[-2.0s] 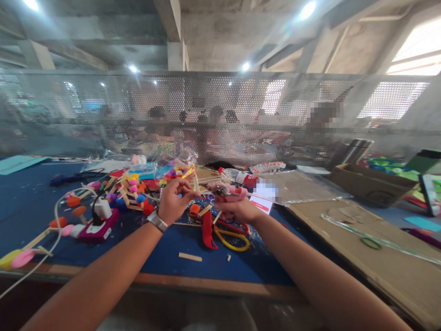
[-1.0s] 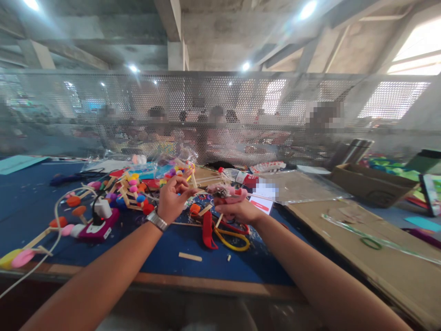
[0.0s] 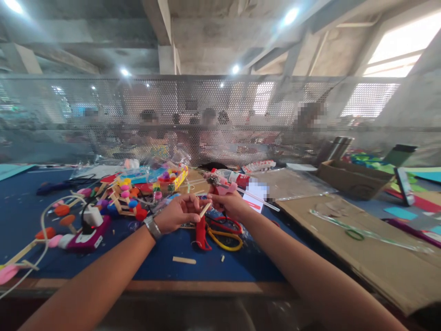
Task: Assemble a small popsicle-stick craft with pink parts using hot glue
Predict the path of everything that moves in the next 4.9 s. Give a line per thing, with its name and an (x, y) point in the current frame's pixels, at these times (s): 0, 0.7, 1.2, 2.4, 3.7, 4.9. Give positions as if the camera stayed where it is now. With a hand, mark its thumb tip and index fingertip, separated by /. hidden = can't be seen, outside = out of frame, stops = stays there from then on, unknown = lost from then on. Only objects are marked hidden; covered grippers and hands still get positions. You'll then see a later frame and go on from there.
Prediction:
left hand: (201, 220)/(195, 209) (200, 208)/(192, 200) (201, 208)/(192, 199) (203, 209)/(190, 199) (202, 207)/(199, 196) (202, 209)/(200, 197)
right hand: (206, 197)/(211, 194) (199, 201)/(203, 179) (201, 197)/(202, 179) (199, 206)/(204, 198) (200, 205)/(203, 198) unknown

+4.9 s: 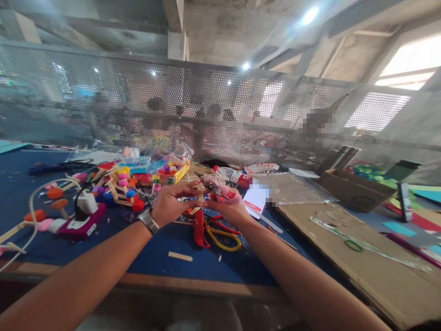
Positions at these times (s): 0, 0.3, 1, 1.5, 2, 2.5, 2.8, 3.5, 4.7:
small wooden stick frame: (201, 196) (200, 195) (204, 199) (207, 202) (206, 203) (205, 199) stops
left hand: (203, 205)/(201, 193) (203, 204)/(199, 188) (207, 213)/(201, 195) (209, 216)/(203, 194) (209, 218)/(205, 191) (209, 213)/(202, 188) stops

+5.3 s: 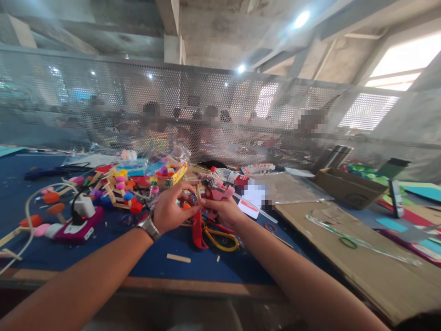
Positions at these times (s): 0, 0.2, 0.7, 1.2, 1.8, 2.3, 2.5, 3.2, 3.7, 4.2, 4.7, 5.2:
small wooden stick frame: (198, 197) (199, 196) (200, 196) (203, 203) (204, 204) (204, 204) (204, 204) (203, 201) (201, 199) (203, 202) stops
left hand: (200, 207)/(193, 193) (201, 207)/(193, 194) (202, 207)/(194, 197) (205, 213)/(197, 200) (207, 219)/(204, 200) (207, 216)/(202, 200) (207, 217)/(202, 202) (207, 213)/(200, 199) (205, 210)/(198, 199) (207, 214)/(201, 199) stops
right hand: (199, 201)/(204, 197) (199, 202)/(206, 198) (200, 201)/(207, 198) (202, 194)/(208, 197) (204, 193)/(211, 192) (203, 194)/(210, 193) (203, 195)/(210, 193) (204, 193)/(207, 194) (201, 197)/(209, 196) (203, 192)/(209, 191) stops

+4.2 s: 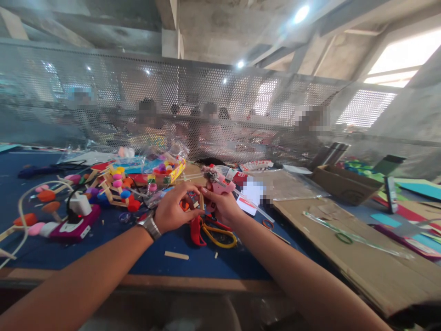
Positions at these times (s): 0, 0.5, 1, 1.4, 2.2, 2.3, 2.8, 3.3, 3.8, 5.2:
small wooden stick frame: (201, 200) (202, 199) (201, 200) (199, 196) (198, 195) (198, 195) (198, 196) (198, 195) (197, 195) (195, 193)
left hand: (205, 212)/(199, 196) (204, 211)/(198, 194) (203, 210)/(199, 195) (200, 207)/(195, 191) (201, 206)/(193, 189) (201, 206)/(194, 188) (202, 207)/(195, 187) (202, 207)/(197, 184) (199, 206)/(196, 187) (199, 204)/(197, 186)

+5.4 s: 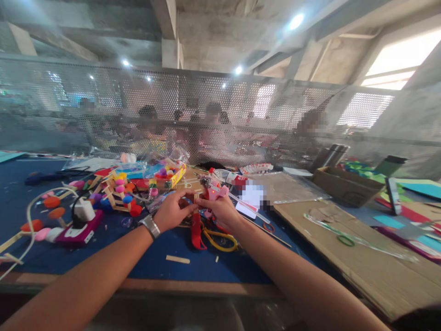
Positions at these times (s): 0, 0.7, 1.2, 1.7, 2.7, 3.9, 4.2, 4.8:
pink hot glue gun: (216, 190) (223, 185) (225, 184) (224, 184) (220, 185) (220, 187) (219, 187) (224, 183)
small wooden stick frame: (194, 198) (195, 188) (195, 188) (195, 188) (196, 196) (197, 206) stops
left hand: (199, 205)/(197, 196) (192, 190)/(187, 187) (184, 183)/(180, 185) (183, 181)/(178, 184) (198, 197)/(196, 198) (198, 207)/(196, 209) stops
right hand: (194, 200)/(202, 196) (203, 190)/(211, 188) (204, 189)/(211, 187) (203, 190)/(211, 188) (199, 193)/(206, 191) (201, 194)/(210, 194) (200, 196)/(207, 196) (204, 189)/(212, 191)

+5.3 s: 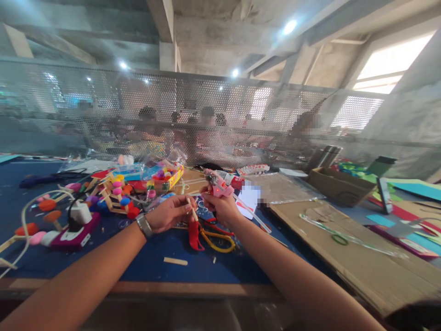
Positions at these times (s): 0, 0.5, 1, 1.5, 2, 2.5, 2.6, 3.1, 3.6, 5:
pink hot glue gun: (220, 186) (218, 187) (215, 187) (217, 187) (216, 188) (217, 188) (217, 188) (215, 191) (215, 190) (211, 189)
small wooden stick frame: (193, 206) (194, 205) (195, 206) (195, 207) (196, 208) (197, 209) (197, 210) (195, 215) (196, 212) (195, 210)
left hand: (193, 207)/(194, 208) (194, 207)/(193, 208) (196, 208)/(194, 210) (197, 209)/(194, 210) (199, 211)/(197, 210) (199, 211)/(197, 211) (198, 212)/(196, 212) (196, 215)/(193, 215) (196, 214)/(194, 214) (198, 216)/(201, 217)
right hand: (201, 194)/(209, 192) (198, 197)/(206, 194) (196, 198)/(204, 196) (198, 198)/(206, 194) (198, 195)/(205, 195) (198, 199)/(206, 195) (198, 199)/(206, 195) (200, 205)/(205, 198) (198, 200)/(204, 197) (200, 201)/(202, 201)

